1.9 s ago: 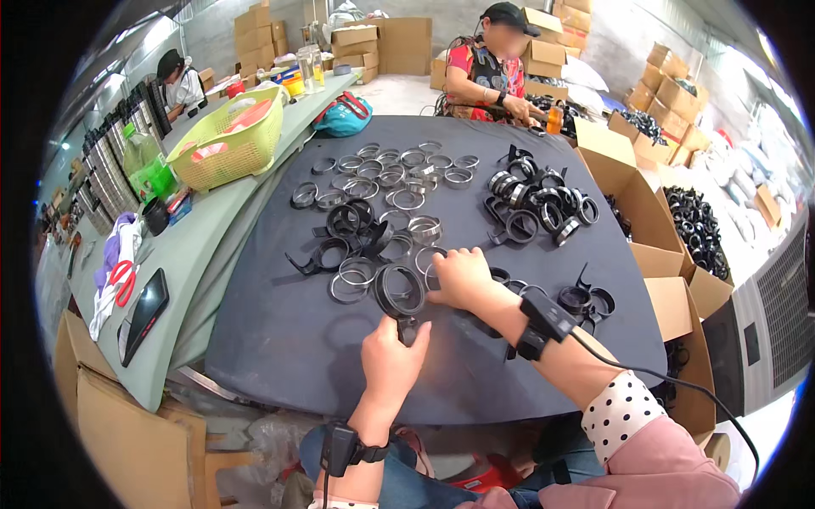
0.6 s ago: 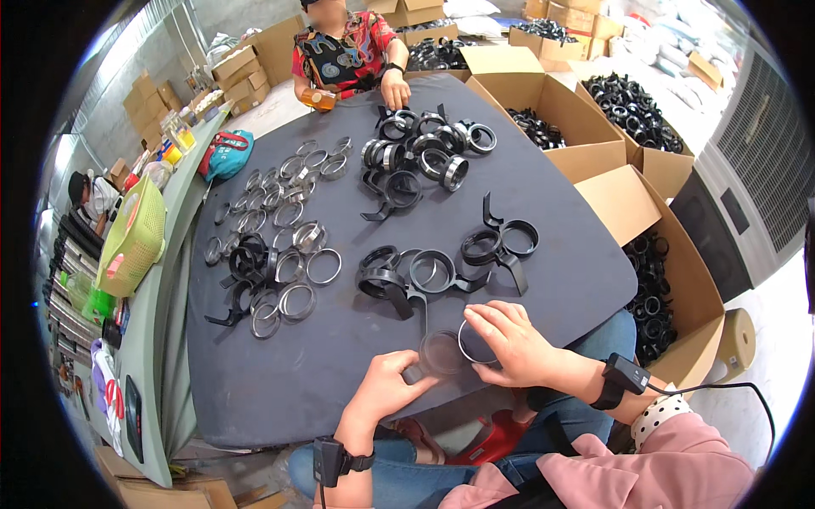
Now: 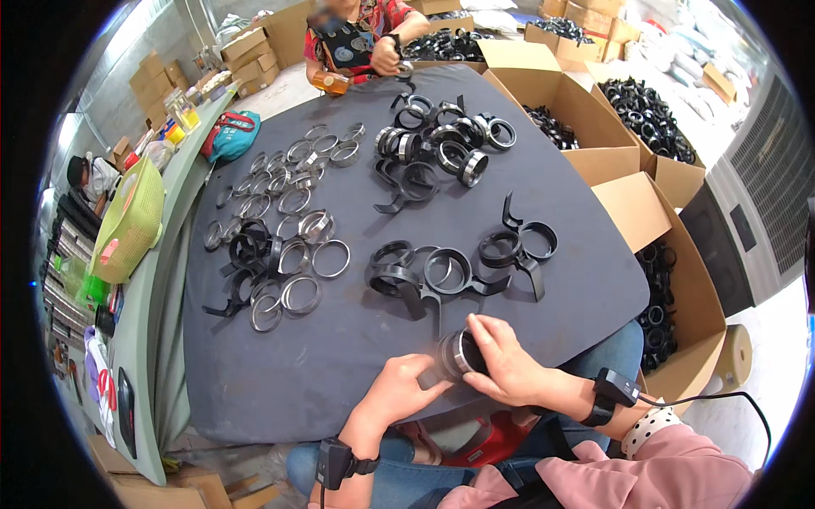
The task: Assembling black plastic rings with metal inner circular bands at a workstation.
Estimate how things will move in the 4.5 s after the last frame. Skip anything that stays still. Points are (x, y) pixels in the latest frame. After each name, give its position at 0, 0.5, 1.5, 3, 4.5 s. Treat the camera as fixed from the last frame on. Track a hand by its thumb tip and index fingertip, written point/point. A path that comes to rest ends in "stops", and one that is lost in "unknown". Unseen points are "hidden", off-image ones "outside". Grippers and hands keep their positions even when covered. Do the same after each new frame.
black plastic ring with handle: (453, 356) (452, 359) (456, 247) hidden hidden
metal band: (463, 352) (459, 357) (456, 242) hidden hidden
black plastic ring with handle: hidden hidden hidden (303, 286) (439, 345)
metal band: (330, 258) (330, 258) (330, 258) (330, 258) (510, 330)
left hand: (452, 385)/(435, 369) (450, 385)/(439, 368) (427, 359)/(388, 314) (319, 326)/(316, 324) (423, 369)/(405, 364)
right hand: (467, 379)/(471, 318) (453, 386)/(453, 329) (457, 286)/(470, 206) (343, 247)/(344, 216) (503, 360)/(496, 316)

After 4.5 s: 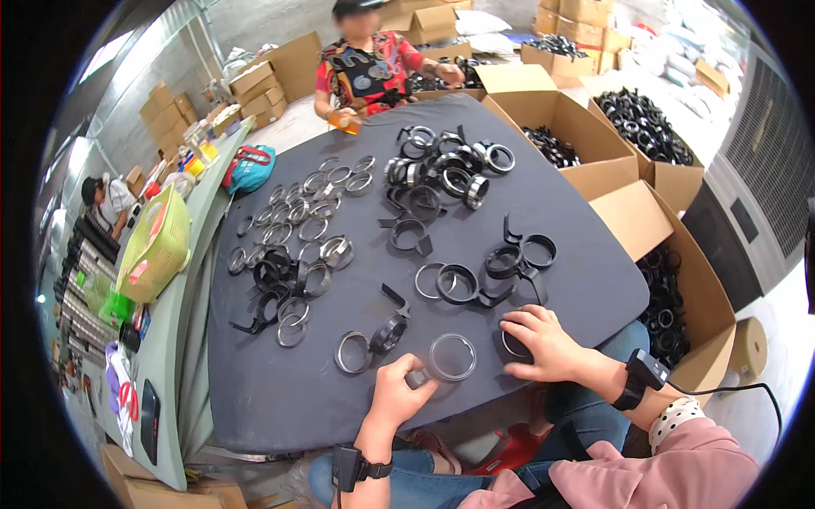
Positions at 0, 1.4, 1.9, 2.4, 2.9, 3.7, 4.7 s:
black plastic ring with handle: (452, 358) (455, 363) (458, 365) (451, 360) (460, 312) (473, 230) (473, 230)
metal band: (517, 338) (461, 360) (458, 360) (453, 358) hidden hidden hidden
black plastic ring with handle: (388, 333) (388, 333) (388, 333) (388, 333) (388, 333) (359, 320) (409, 326)
metal band: (434, 281) (434, 281) (434, 281) (434, 281) (435, 279) (435, 276) (501, 335)
left hand: (437, 379)/(420, 374) (449, 387)/(435, 375) (454, 382)/(440, 382) (453, 376)/(435, 361) (440, 380)/(424, 381) (364, 349)/(350, 345) (410, 356)/(390, 346)
right hand: (512, 368)/(503, 327) (459, 383)/(450, 339) (457, 384)/(445, 342) (455, 374)/(441, 335) (408, 318)/(376, 286) (431, 302)/(433, 289) (514, 365)/(504, 366)

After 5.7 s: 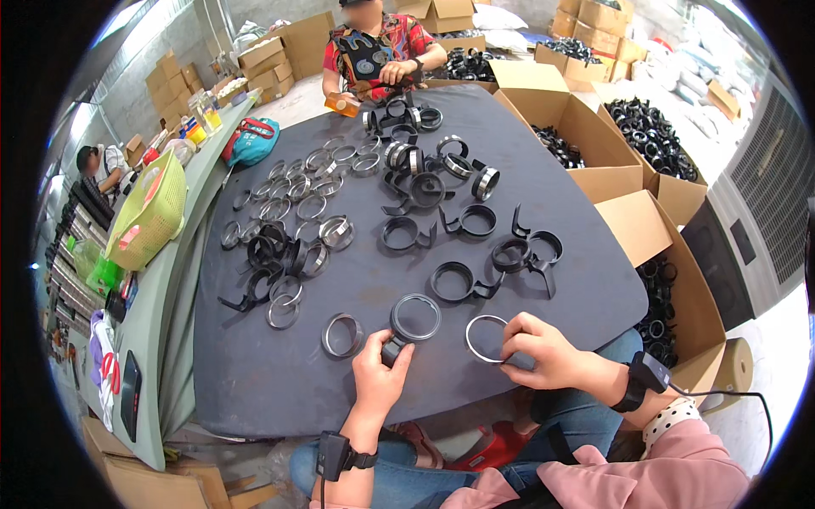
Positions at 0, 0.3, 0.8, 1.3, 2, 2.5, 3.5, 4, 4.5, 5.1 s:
black plastic ring with handle: (415, 318) (426, 326) (432, 333) (450, 350) (690, 433) hidden hidden hidden hidden hidden
metal band: (489, 338) (498, 345) (502, 350) (502, 335) stops
metal band: hidden hidden hidden hidden hidden hidden hidden (325, 228) (441, 316) (473, 332)
metal band: hidden hidden hidden hidden hidden hidden (337, 229) (328, 228) (435, 315) (378, 314)
metal band: hidden hidden hidden hidden hidden hidden hidden (323, 227) (442, 316) (469, 340)
left hand: (410, 347)/(391, 334) (416, 352)/(400, 339) (420, 359)/(405, 341) (433, 379)/(430, 353) (405, 338)/(398, 316) (404, 325)/(397, 308) (349, 261)/(341, 252) (310, 223)/(316, 224) (412, 323)/(414, 324) (446, 334)/(449, 323)
right hand: (506, 369)/(508, 355) (523, 364)/(517, 354) (497, 373)/(486, 330) (450, 364)/(450, 329) (684, 420)/(685, 419) (666, 478)/(672, 475) (497, 372)/(501, 325) (501, 366)/(504, 322) (448, 346)/(452, 322) (485, 341)/(469, 325)

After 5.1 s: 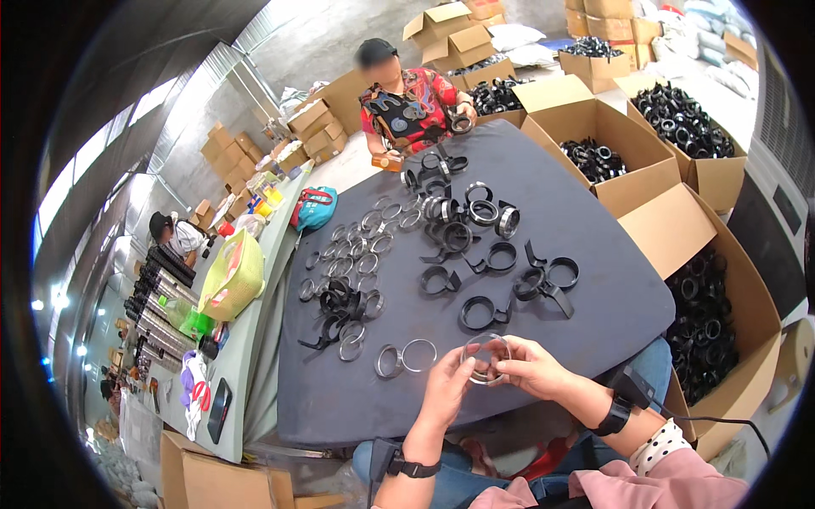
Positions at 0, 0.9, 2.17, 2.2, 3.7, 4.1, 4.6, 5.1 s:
black plastic ring with handle: (478, 313) (478, 313) (465, 346) (469, 345) (474, 363) (473, 366) (474, 371) (474, 372)
metal band: (490, 356) (544, 336) (553, 349) (555, 348) (572, 346) (562, 352) (547, 347) (493, 360)
metal band: (481, 363) (415, 356) (407, 352) stops
left hand: (467, 358)/(474, 349) (436, 373)/(424, 367) (450, 371)/(433, 356) (453, 371)/(436, 358) (444, 371)/(448, 368) (443, 374)/(449, 373) stops
right hand: (497, 363)/(486, 351) (568, 324)/(559, 322) (558, 367)/(551, 353) (558, 368)/(558, 347) (569, 356)/(580, 321) (550, 369)/(554, 329) (545, 366)/(541, 322) (490, 382)/(482, 337)

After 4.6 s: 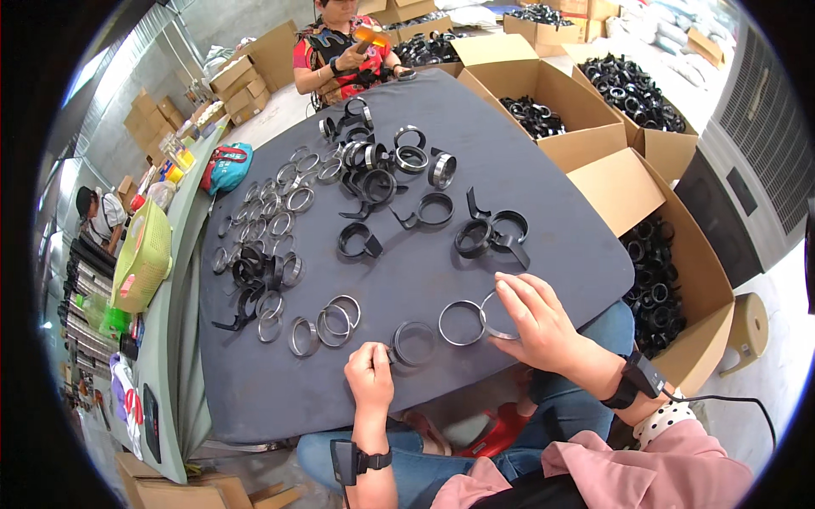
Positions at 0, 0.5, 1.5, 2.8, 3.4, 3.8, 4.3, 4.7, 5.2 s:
black plastic ring with handle: (413, 344) (413, 345) (410, 355) (662, 272) (408, 139) (388, 147) hidden hidden hidden
metal band: (503, 314) (437, 332) (419, 347) (662, 272) (405, 138) (388, 147) hidden hidden hidden
black ring with metal band fitted: (442, 171) (442, 171) (442, 171) (442, 171) (442, 171) (442, 171) (393, 183) (404, 133) hidden
left hand: (379, 346)/(383, 351) (379, 346)/(386, 351) (381, 345)/(388, 360) (389, 346)/(383, 348) (427, 356)/(415, 347) (416, 344)/(405, 337) (424, 343)/(414, 338) stops
right hand: (499, 336)/(496, 286) (435, 357)/(422, 306) (411, 368)/(400, 323) (676, 258)/(664, 258) (445, 134)/(461, 145) (399, 200)/(388, 183) (401, 185)/(407, 188) (409, 171)/(412, 164) (445, 167)/(466, 145)

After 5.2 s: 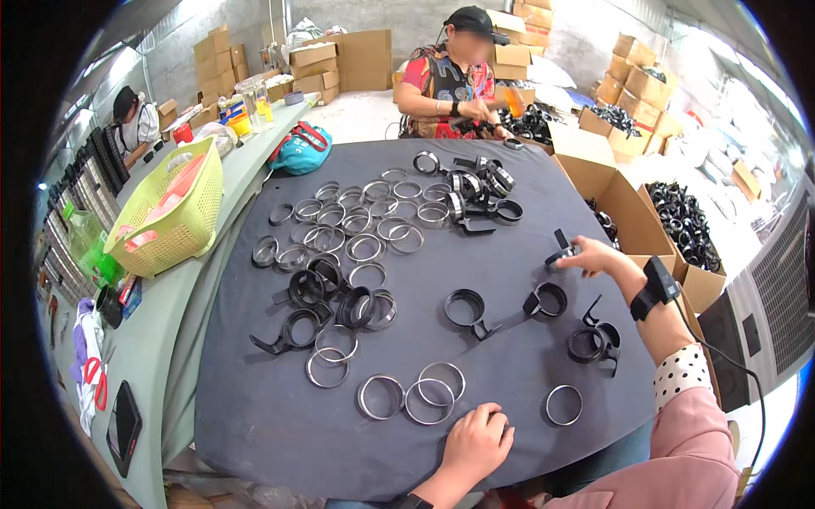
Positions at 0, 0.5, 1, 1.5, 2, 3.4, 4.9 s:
black plastic ring with handle: (549, 300) (549, 300) (549, 345) (550, 278) hidden hidden hidden
black plastic ring with handle: (463, 307) (463, 307) (463, 307) (463, 307) (471, 306) (354, 308) (532, 404)
metal band: hidden hidden hidden hidden hidden (447, 316) (571, 429)
left hand: (511, 430)/(501, 425) (512, 427)/(503, 423) (514, 421)/(503, 409) (501, 422)/(496, 398) (510, 421)/(506, 404) (506, 412)/(499, 392) (512, 422)/(515, 380)
right hand: (558, 261)/(574, 244) (546, 287)/(534, 267) (567, 345)/(572, 339) (567, 281)/(572, 267) (478, 302)/(481, 284) (464, 316)/(451, 319) (594, 442)/(580, 408)

